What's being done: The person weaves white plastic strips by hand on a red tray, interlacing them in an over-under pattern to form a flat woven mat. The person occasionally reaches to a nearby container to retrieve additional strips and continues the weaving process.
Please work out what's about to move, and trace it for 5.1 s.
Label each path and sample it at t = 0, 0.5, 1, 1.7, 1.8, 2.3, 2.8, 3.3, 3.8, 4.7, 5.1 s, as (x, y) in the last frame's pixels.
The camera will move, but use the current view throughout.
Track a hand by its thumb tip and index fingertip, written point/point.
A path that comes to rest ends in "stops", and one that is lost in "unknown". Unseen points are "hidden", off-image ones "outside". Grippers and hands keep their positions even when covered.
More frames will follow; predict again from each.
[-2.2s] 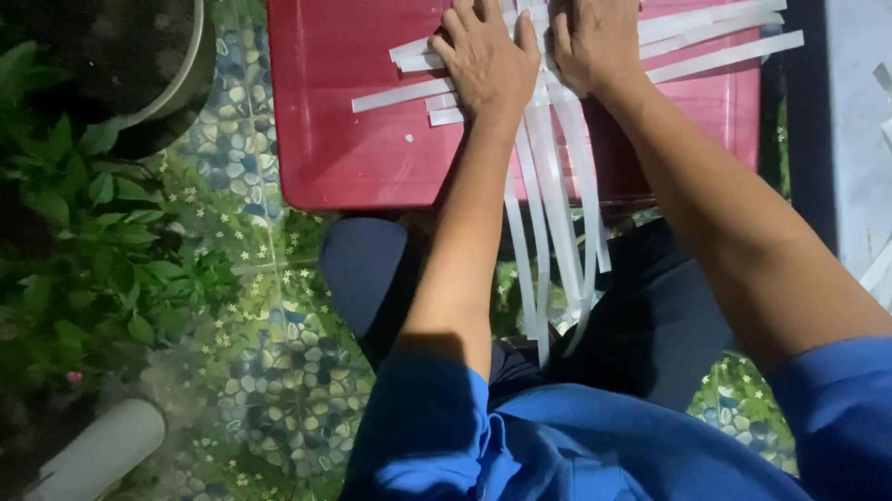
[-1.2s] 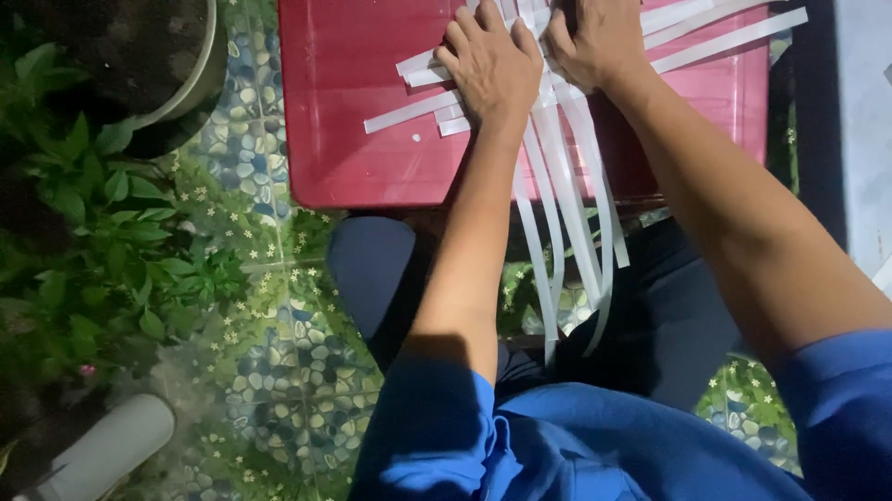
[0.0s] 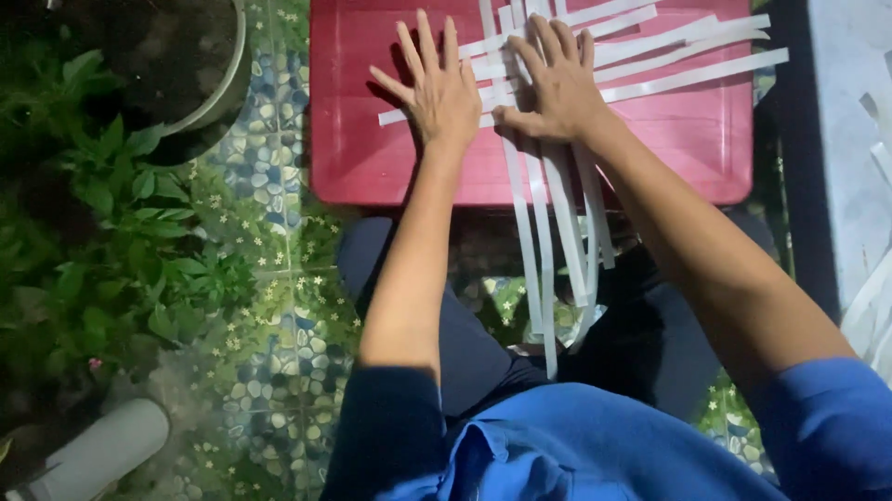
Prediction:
woven mat of white plastic strips: (530, 78) (527, 86) (523, 90) (527, 78) (530, 76) (533, 82) (537, 83) (547, 75) stops
left hand: (465, 58)/(446, 15) (475, 68)/(463, 26) (476, 72)/(464, 25) (489, 84)/(472, 27) (485, 84)/(490, 22) (511, 59)/(489, 15) (519, 50)/(497, 9) (523, 50)/(509, 4) stops
right hand: (496, 115)/(511, 40) (498, 141)/(471, 43) (511, 138)/(486, 41) (534, 135)/(516, 39) (547, 136)/(528, 41) (553, 136)/(523, 42) (549, 136)/(518, 35) (579, 127)/(550, 36) (602, 110)/(575, 23) (603, 118)/(568, 36) (597, 121)/(575, 32)

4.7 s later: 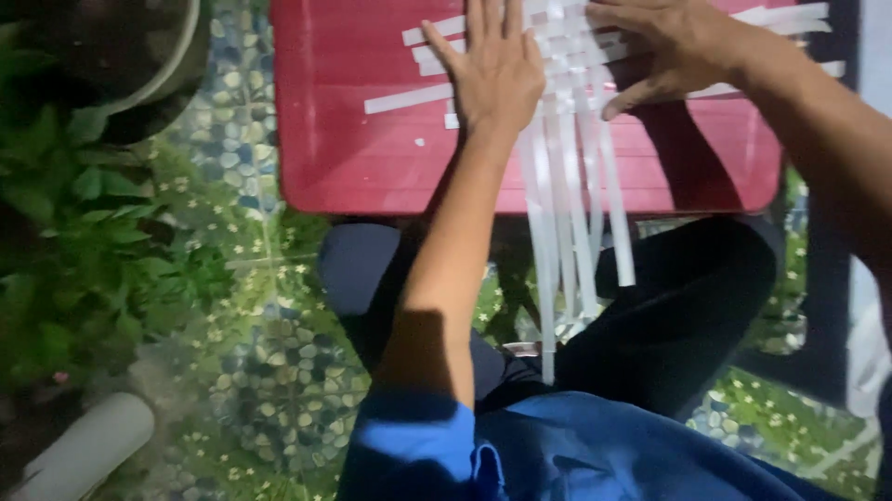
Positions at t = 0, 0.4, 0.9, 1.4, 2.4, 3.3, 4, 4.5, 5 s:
right hand: (618, 113)/(584, 16) (611, 116)/(593, 11) (583, 117)/(565, 47) (564, 120)/(554, 38) (565, 96)/(555, 51) (557, 99)/(549, 24) (568, 95)/outside (557, 98)/(557, 54) (560, 101)/(572, 101)

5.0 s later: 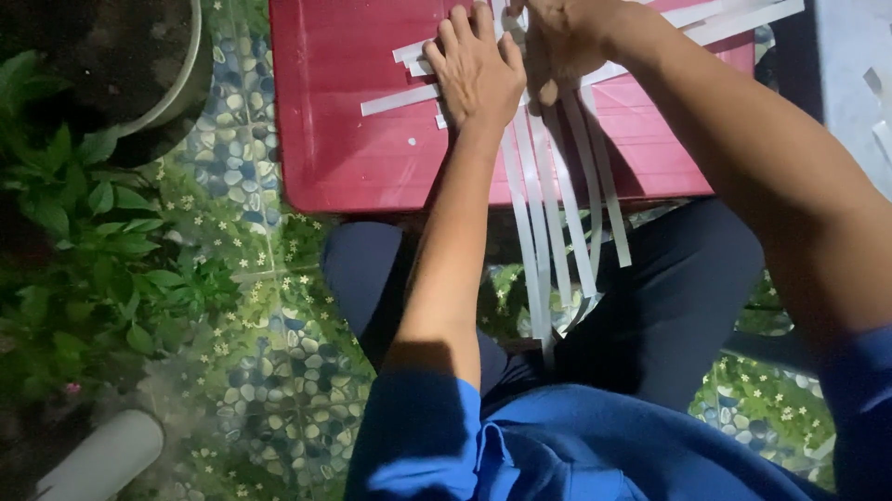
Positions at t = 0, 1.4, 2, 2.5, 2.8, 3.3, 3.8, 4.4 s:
left hand: (505, 37)/(480, 9) (491, 41)/(484, 20) (491, 48)/(486, 6) (492, 44)/outside (494, 45)/outside (490, 45)/(484, 0) stops
right hand: (540, 100)/(551, 100) (572, 92)/(548, 26) (596, 88)/(562, 16) (587, 89)/(548, 28) (593, 87)/(550, 28) (582, 92)/(544, 32) (577, 95)/(547, 26) (601, 92)/(556, 31)

